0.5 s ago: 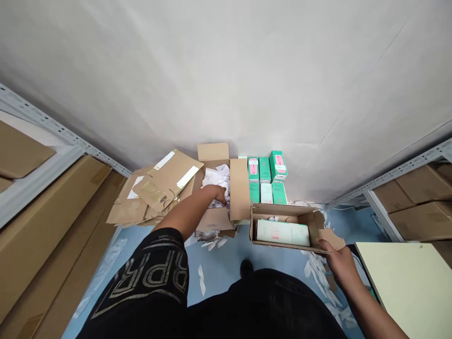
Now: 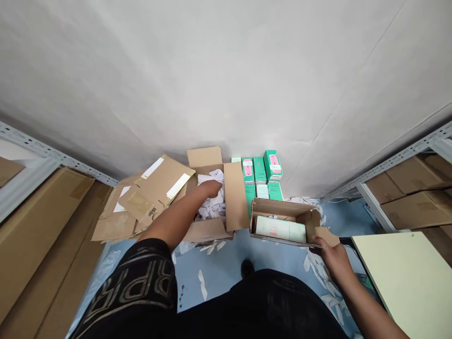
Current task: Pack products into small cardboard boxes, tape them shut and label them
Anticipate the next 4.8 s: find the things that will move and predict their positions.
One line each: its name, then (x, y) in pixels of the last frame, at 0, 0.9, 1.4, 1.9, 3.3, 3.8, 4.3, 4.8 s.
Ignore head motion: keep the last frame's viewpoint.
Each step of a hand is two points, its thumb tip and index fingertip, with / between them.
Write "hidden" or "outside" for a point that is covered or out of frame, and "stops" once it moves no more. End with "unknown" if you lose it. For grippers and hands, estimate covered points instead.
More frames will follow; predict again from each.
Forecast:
small brown cardboard box: (284, 224) (370, 251) (447, 298) (447, 287) (439, 288) outside (448, 278) (448, 281)
crumpled white packing paper: (215, 193) (361, 243) outside outside hidden hidden hidden hidden
orange and blue tape dispenser: hidden outside outside outside outside outside (447, 281) (449, 284)
left hand: (220, 189)/(221, 185) (348, 234)/(346, 223) (419, 264)/(420, 256) (408, 269)/(430, 261) (417, 263)/(417, 267) (445, 254)/(431, 264) (447, 249)/(436, 263) (439, 257)/(427, 257)
right hand: (313, 235)/(312, 233) (403, 288)/(390, 285) unknown

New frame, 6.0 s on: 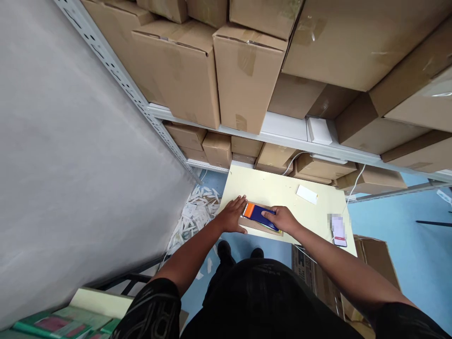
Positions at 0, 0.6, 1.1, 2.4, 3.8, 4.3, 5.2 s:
small brown cardboard box: (258, 218) (265, 216) (267, 215) (268, 217) (277, 204) (272, 202) (270, 205)
orange and blue tape dispenser: (262, 216) (302, 222) (305, 227) (305, 219) (310, 238) (308, 245) (289, 249)
left hand: (245, 231)/(247, 201) (249, 227)/(251, 199) (250, 227)/(251, 199) (248, 216)/(248, 203) (309, 218)/(302, 220) (302, 210)/(297, 210) (285, 203)/(288, 200)
right hand: (262, 213)/(267, 220) (302, 218)/(310, 228) (293, 221)/(305, 226) (281, 223)/(280, 219) (311, 245)/(308, 248) (309, 243)/(300, 252) (291, 239)/(283, 245)

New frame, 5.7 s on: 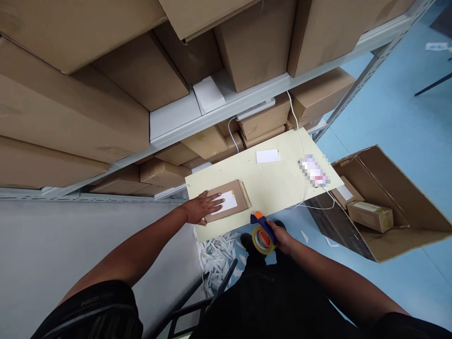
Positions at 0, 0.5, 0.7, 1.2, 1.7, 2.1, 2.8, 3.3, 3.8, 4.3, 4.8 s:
small brown cardboard box: (225, 201) (232, 203) (233, 205) (233, 202) (231, 201) (234, 209) (231, 198) (235, 201) (227, 201) (227, 201) (222, 199)
orange and blue tape dispenser: (263, 234) (265, 226) (265, 221) (261, 198) (272, 242) (271, 220) (276, 232) (262, 211) (264, 203) (262, 209) (261, 196)
left hand: (204, 223)/(224, 208) (221, 230)/(232, 209) (230, 235)/(235, 209) (249, 225)/(236, 202) (251, 218)/(236, 200) (241, 234)/(238, 208) (239, 211)/(222, 196) (246, 231)/(232, 210) (243, 220)/(232, 199) (245, 220)/(232, 201) (232, 213)/(220, 194)
right hand: (266, 219)/(262, 228) (270, 215)/(262, 221) (270, 210)/(261, 216) (260, 185)/(257, 194) (275, 227)/(268, 237) (272, 207)/(267, 217) (278, 217)/(270, 226) (266, 200)/(258, 208) (263, 193)/(259, 202) (264, 197)/(255, 205) (261, 186)/(258, 195)

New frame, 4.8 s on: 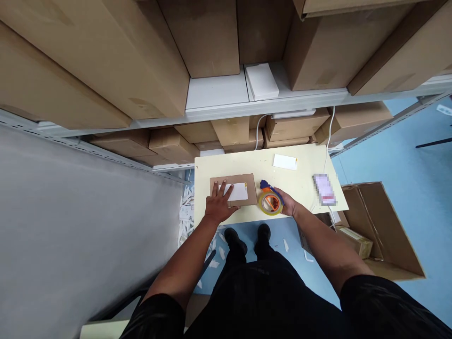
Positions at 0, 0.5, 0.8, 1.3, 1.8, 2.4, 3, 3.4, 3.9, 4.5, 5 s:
orange and blue tape dispenser: (270, 199) (267, 222) (254, 229) (287, 200) (245, 133) (211, 88) (214, 84) stops
right hand: (273, 189)/(267, 197) (262, 209)/(261, 217) (247, 216)/(248, 216) (292, 203)/(296, 211) (247, 143)/(256, 146) (204, 89)/(218, 82) (259, 204)/(257, 201) (261, 188)/(260, 185) (266, 194)/(264, 193) (285, 196)/(284, 202) (292, 192)/(289, 197)

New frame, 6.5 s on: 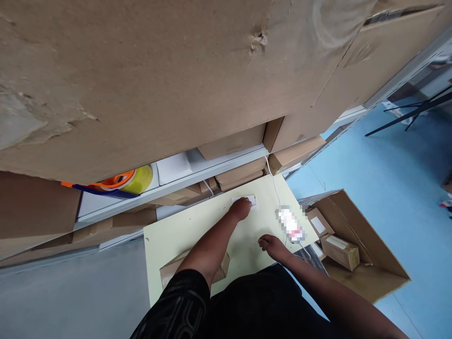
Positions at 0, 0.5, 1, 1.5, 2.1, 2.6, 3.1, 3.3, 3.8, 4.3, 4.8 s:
white shipping label: (246, 202) (234, 203) (226, 207) (204, 218) (184, 276) outside (162, 336) (168, 332) (164, 336) (169, 330) (172, 317)
left hand: (249, 207)/(250, 210) (231, 207)/(229, 205) (220, 203)/(219, 207) (187, 224)/(187, 236) outside outside outside outside outside outside outside
right hand: (259, 241)/(258, 245) (251, 224)/(249, 225) (237, 210)/(234, 199) (237, 216)/(235, 200) (155, 314)/(164, 311) outside outside outside outside outside outside/(182, 326)

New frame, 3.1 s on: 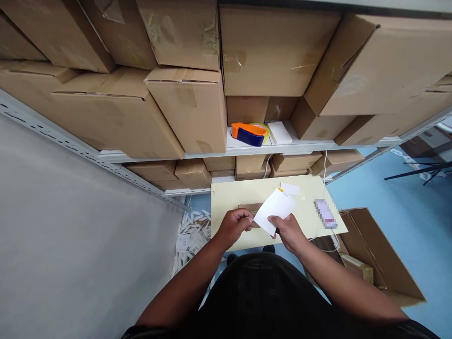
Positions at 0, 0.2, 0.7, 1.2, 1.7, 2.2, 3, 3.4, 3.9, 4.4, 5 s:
white shipping label: (274, 211) (276, 211) (268, 217) (273, 214) (267, 214) (260, 220) (249, 218) (259, 218) (256, 215) (264, 220) (259, 211)
left hand: (253, 219)/(253, 223) (257, 221)/(255, 224) (257, 223)/(256, 224) (254, 220)/(256, 223) (256, 221)/(256, 223) (257, 225)/(258, 228) (197, 251)/(197, 257) (184, 249)/(189, 243) (254, 231)/(254, 231) (251, 229)/(254, 233) (252, 216)/(248, 221)
right hand: (268, 217)/(267, 218) (269, 218)/(268, 219) (266, 220)/(263, 222) (271, 217)/(270, 219) (275, 216)/(278, 216) (262, 224)/(262, 228) (264, 211)/(264, 214) (263, 209)/(264, 212) (263, 213)/(263, 217) (277, 222)/(277, 227) (275, 213)/(274, 215)

